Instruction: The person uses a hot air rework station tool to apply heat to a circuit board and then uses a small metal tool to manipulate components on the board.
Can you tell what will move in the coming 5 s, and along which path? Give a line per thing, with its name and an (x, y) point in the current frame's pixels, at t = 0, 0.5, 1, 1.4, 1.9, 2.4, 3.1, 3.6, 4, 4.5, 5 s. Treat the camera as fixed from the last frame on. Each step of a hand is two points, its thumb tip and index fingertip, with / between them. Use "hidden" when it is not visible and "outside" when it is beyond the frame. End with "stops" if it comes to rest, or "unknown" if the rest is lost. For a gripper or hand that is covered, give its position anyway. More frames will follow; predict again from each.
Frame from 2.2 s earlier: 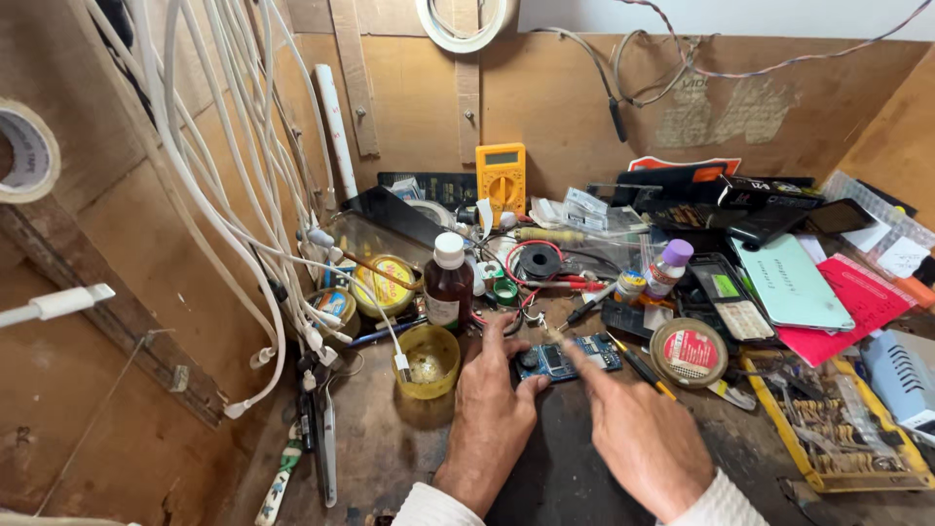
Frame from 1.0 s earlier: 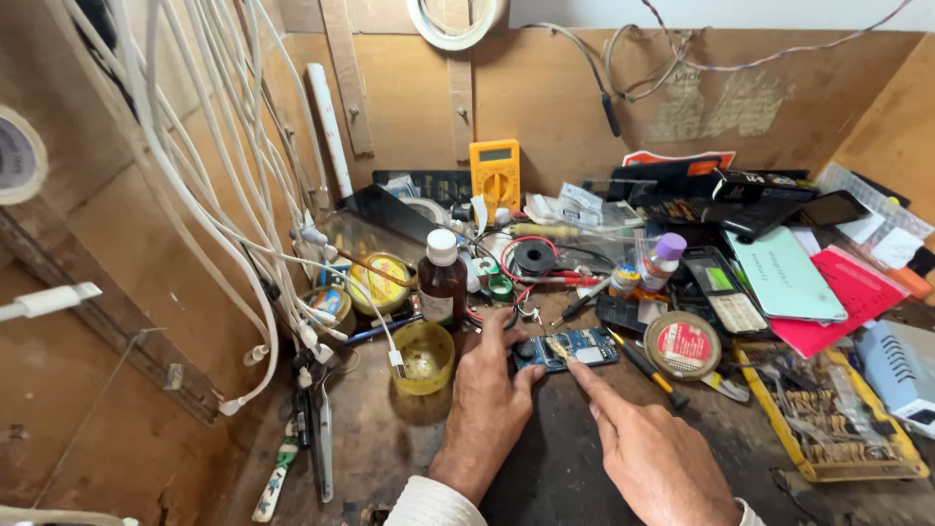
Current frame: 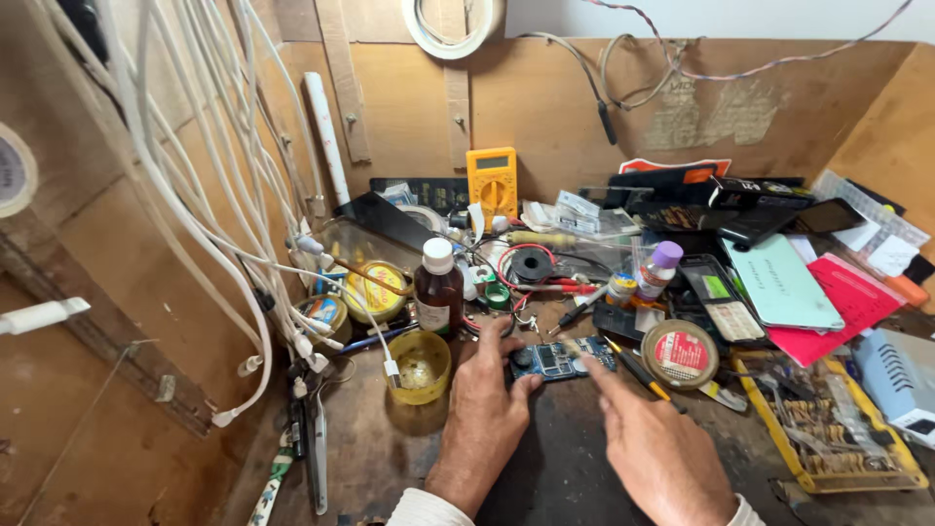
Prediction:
small cleaning brush: (580, 354) (571, 357) (557, 371) (573, 348) (547, 347) (571, 355) (567, 354) (586, 354) (572, 355) (602, 344) (588, 343)
right hand: (603, 413)/(582, 357) (598, 416)/(576, 360) (598, 418)/(572, 363) (594, 408)/(574, 355) (582, 404)/(561, 341) (597, 419)/(574, 357) (599, 412)/(575, 353) (607, 417)/(590, 361) (602, 412)/(582, 353) (624, 408)/(610, 346) (617, 392)/(603, 337)

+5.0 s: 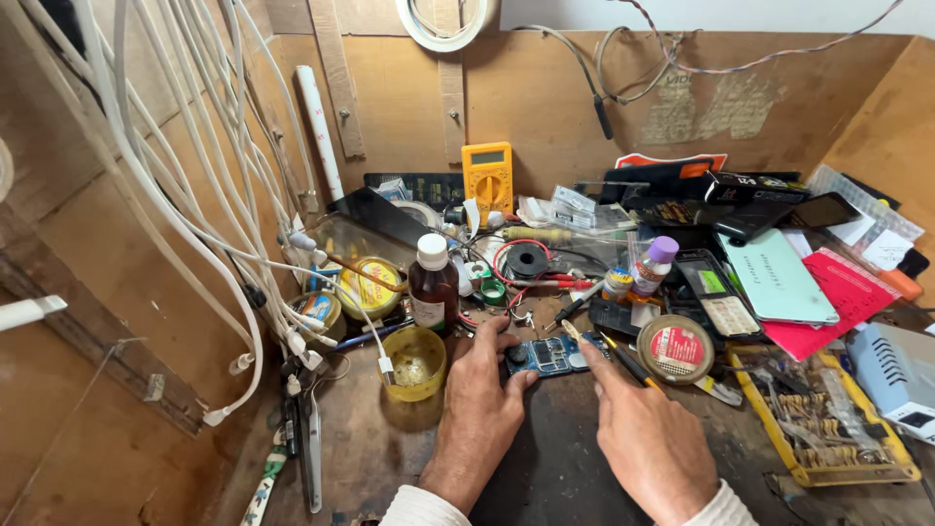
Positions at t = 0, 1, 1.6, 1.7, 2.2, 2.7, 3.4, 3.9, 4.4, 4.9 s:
small cleaning brush: (577, 338) (565, 359) (564, 355) (551, 366) (570, 357) (535, 347) (555, 337) (547, 344) (547, 339) (558, 334)
right hand: (606, 386)/(592, 331) (593, 412)/(575, 360) (593, 419)/(569, 362) (591, 420)/(565, 359) (596, 420)/(573, 360) (571, 399)/(550, 341) (577, 393)/(558, 339) (581, 394)/(561, 339) (577, 394)/(554, 340) (580, 396)/(559, 334)

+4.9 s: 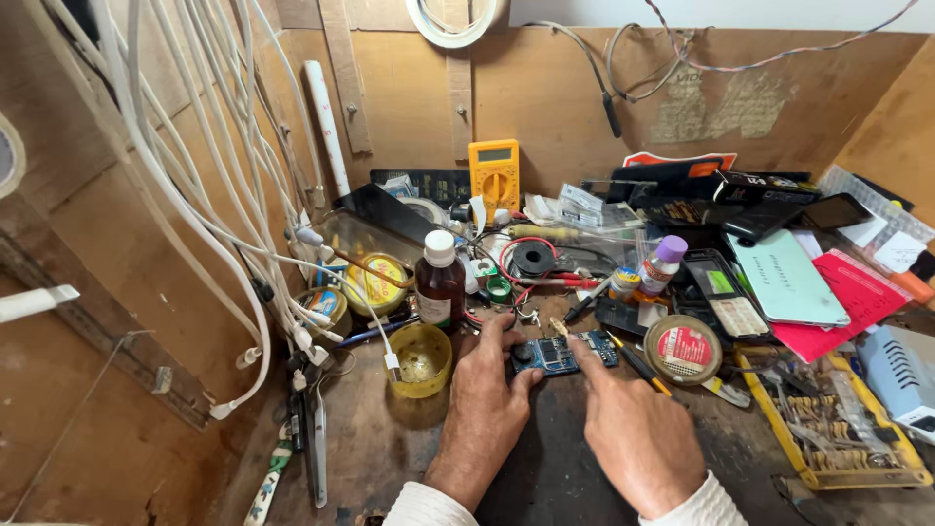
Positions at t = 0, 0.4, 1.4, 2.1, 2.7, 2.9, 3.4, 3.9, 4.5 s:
small cleaning brush: (565, 333) (573, 359) (564, 364) (557, 370) (563, 367) (566, 365) (577, 349) (632, 359) (597, 352)
right hand: (587, 395)/(567, 333) (596, 415)/(577, 353) (601, 426)/(585, 365) (600, 428)/(579, 367) (602, 424)/(584, 362) (607, 420)/(591, 364) (596, 400)/(578, 343) (639, 401)/(634, 355) (626, 411)/(612, 358)

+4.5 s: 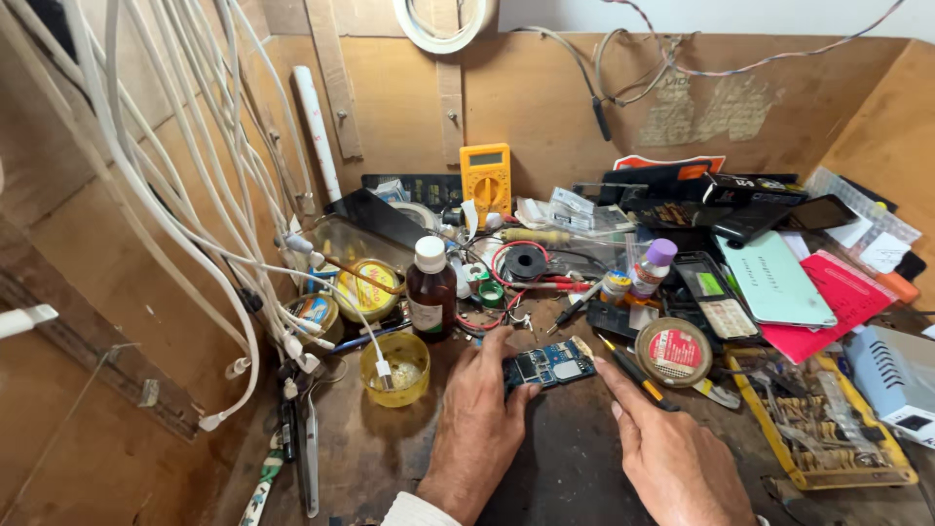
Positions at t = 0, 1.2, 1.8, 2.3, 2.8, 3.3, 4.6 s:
small cleaning brush: (590, 355) (588, 353) (587, 351) (606, 369) (594, 339) (568, 346) (522, 371)
left hand: (530, 389)/(506, 329) (530, 386)/(498, 326) (530, 388)/(499, 329) (527, 385)/(496, 330) (525, 385)/(493, 330) (529, 385)/(497, 330) (519, 389)/(487, 325)
right hand: (619, 414)/(605, 361) (620, 415)/(607, 364) (625, 413)/(612, 361) (624, 413)/(611, 358) (620, 407)/(610, 357) (591, 398)/(576, 353) (571, 424)/(550, 372)

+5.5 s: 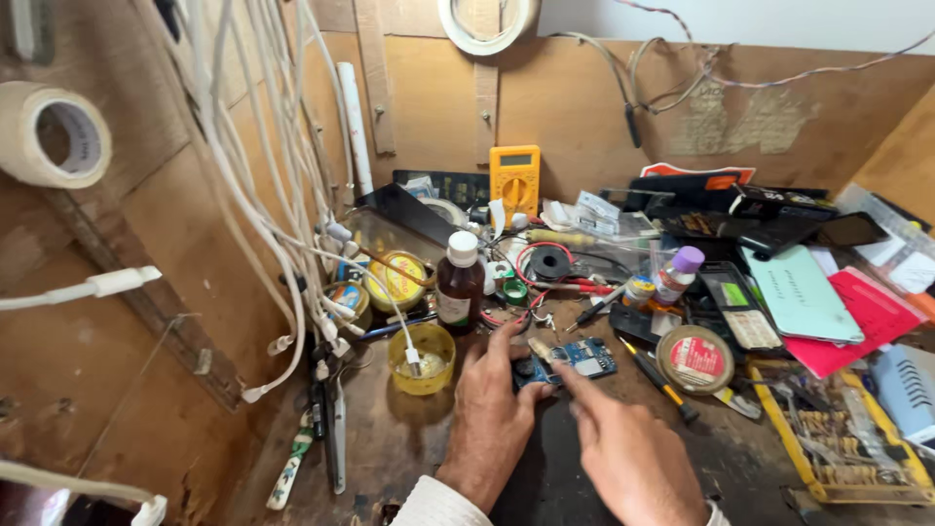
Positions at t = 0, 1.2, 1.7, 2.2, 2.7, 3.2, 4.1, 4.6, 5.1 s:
blue phone circuit board: (568, 362) (573, 366) (574, 367) (571, 369) (578, 361) (580, 357) (592, 363) (604, 391) (585, 379)
small cleaning brush: (548, 357) (578, 376) (572, 381) (629, 368) (745, 389) (730, 356) (774, 411) stops
left hand: (547, 389)/(515, 321) (538, 389)/(516, 333) (538, 390)/(516, 338) (538, 390)/(515, 333) (546, 393)/(532, 338) (558, 402)/(533, 337) (576, 405)/(550, 338) (527, 406)/(561, 346) (669, 388)/(669, 341)
right hand: (583, 409)/(566, 357) (602, 443)/(586, 386) (611, 436)/(594, 380) (629, 402)/(629, 353) (737, 414)/(754, 365) (697, 413)/(726, 373) (630, 437)/(646, 403) (636, 437)/(649, 405) (672, 440)/(697, 408)

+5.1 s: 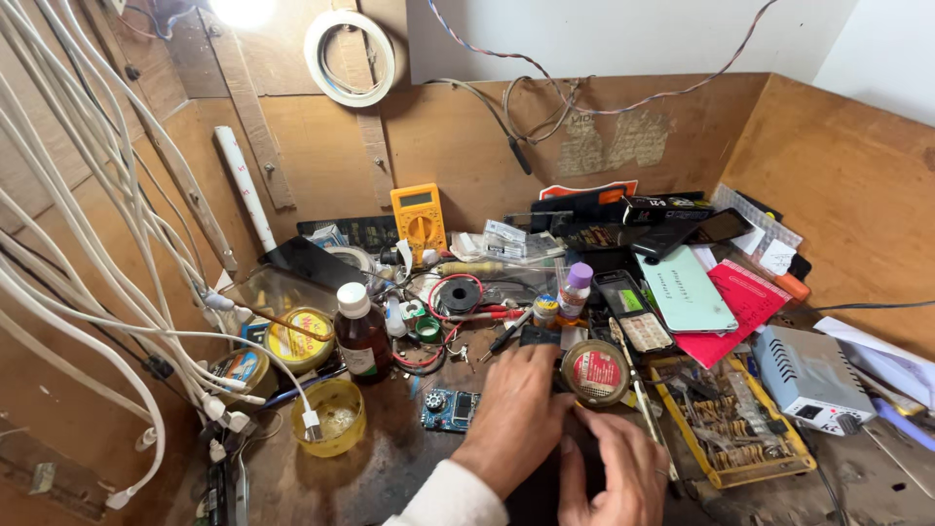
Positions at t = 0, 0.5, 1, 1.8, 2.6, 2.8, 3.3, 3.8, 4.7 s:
blue phone circuit board: (453, 411) (453, 411) (453, 411) (453, 411) (464, 401) (469, 399) (467, 387) (457, 382) (448, 383)
small metal shield plate: (573, 338) (576, 337) (580, 336) (566, 425) (560, 430) (564, 427) (554, 424) (514, 374) (466, 369)
left hand: (562, 400)/(556, 354) (569, 347)/(555, 334) (579, 348)/(556, 335) (540, 434)/(539, 429) (461, 436)/(434, 386) (459, 419)/(435, 386) (443, 383)/(464, 365) (420, 379)/(452, 356) (423, 377)/(450, 351)
right hand: (572, 449)/(588, 414) (580, 439)/(602, 412) (566, 446)/(597, 398) (560, 440)/(575, 426) (558, 441)/(564, 427) (564, 443)/(566, 424) (557, 430)/(553, 399) (504, 374)/(497, 376) (466, 365)/(473, 362)

